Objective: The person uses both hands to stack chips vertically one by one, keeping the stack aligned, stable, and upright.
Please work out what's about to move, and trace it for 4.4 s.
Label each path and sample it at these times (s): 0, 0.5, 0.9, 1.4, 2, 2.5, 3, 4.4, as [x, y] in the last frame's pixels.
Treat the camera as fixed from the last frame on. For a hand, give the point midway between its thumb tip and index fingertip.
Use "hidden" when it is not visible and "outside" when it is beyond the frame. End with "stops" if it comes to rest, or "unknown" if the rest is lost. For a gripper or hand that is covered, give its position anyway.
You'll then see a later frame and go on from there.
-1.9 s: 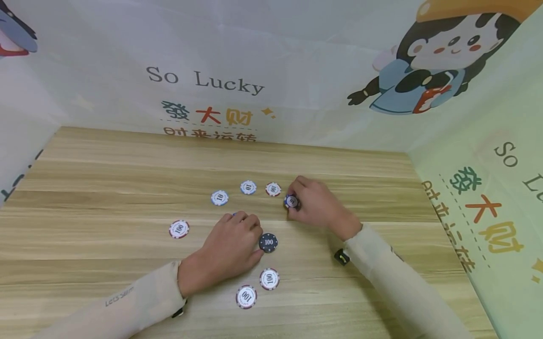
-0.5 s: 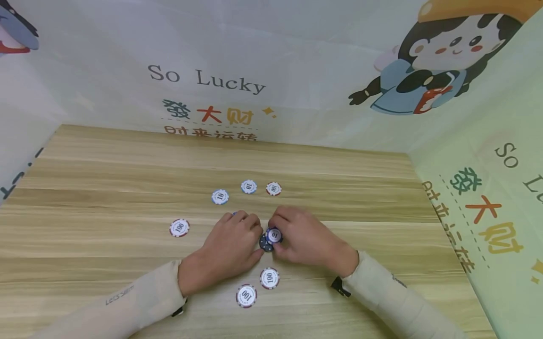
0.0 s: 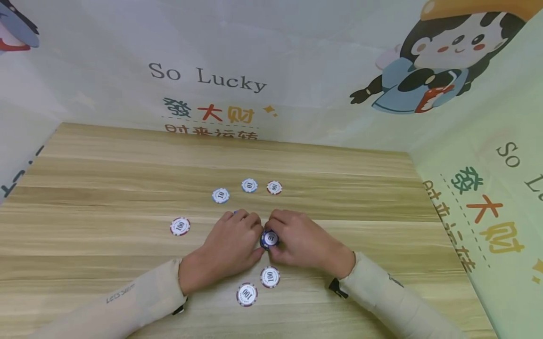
light blue 10 chip: hidden hidden hidden hidden [234, 242] [233, 243] [233, 242] [257, 239]

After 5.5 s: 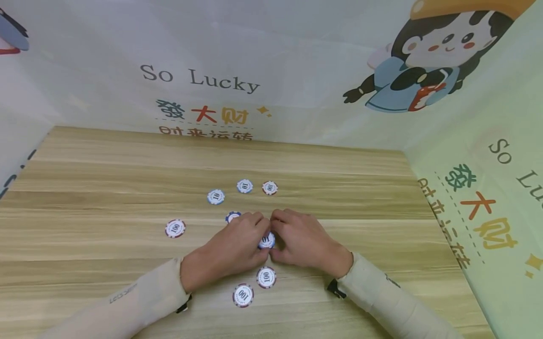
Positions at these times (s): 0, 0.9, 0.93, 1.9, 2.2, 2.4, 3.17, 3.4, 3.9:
small dark blue 10 chip: [233, 218] [235, 220] [235, 220] [235, 225] [239, 228] [241, 230] [254, 235] [259, 237] [265, 239]
left hand: [260, 237] [234, 215] [233, 215] [230, 219] [234, 224] [236, 225] [249, 230] [253, 233] [258, 235]

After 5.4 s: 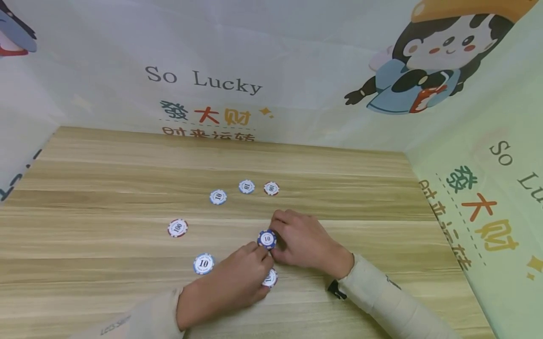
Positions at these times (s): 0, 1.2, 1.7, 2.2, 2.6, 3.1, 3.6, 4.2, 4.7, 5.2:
red and white 100 chip: [268, 277] [267, 251] [265, 240] stops
red and white 100 chip: [244, 294] [244, 294] [244, 294] [244, 294] [244, 294] [244, 294] [244, 294] [245, 293] [249, 291] [255, 272]
left hand: [263, 265] [259, 243] [257, 236] [260, 234] [262, 234] [255, 251] [245, 286] [242, 286] [244, 286] [254, 267]

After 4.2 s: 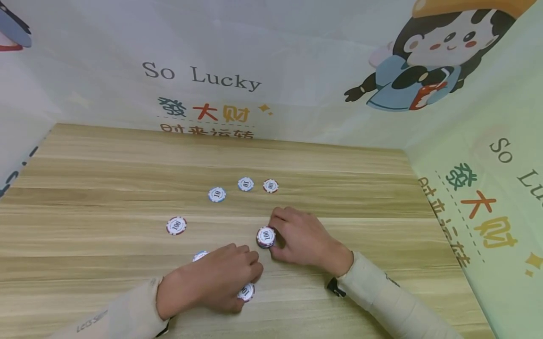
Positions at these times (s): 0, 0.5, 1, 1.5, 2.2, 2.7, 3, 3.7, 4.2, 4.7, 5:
red and white 100 chip: [244, 291] [248, 289] [255, 270] [257, 245] [266, 235] stops
left hand: [241, 283] [243, 284] [253, 265] [254, 240] [260, 232] [263, 232] [263, 232] [233, 243] [213, 255] [207, 256] [206, 255]

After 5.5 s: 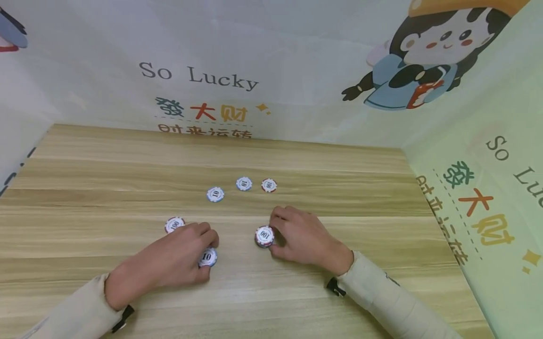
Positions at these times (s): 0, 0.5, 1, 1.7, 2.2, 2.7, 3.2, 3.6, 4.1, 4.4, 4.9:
light blue 10 chip: [207, 257] [222, 248] [235, 242] [250, 238] [263, 234] stops
left hand: [208, 250] [221, 244] [233, 237] [247, 233] [260, 231] [262, 231] [251, 225] [226, 220] [193, 216] [180, 219] [177, 221]

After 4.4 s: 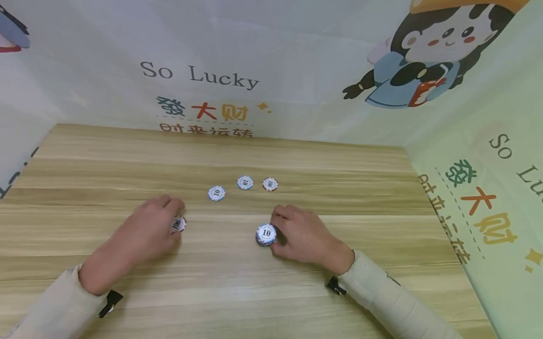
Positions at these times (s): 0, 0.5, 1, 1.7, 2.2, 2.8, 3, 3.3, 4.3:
red and white 100 chip: [177, 224] [178, 223] [182, 224] [197, 223] [209, 226] [229, 228] [236, 228] [246, 229] [266, 233]
left hand: [182, 218] [179, 220] [183, 221] [196, 222] [208, 223] [225, 224] [232, 224] [242, 225] [262, 229]

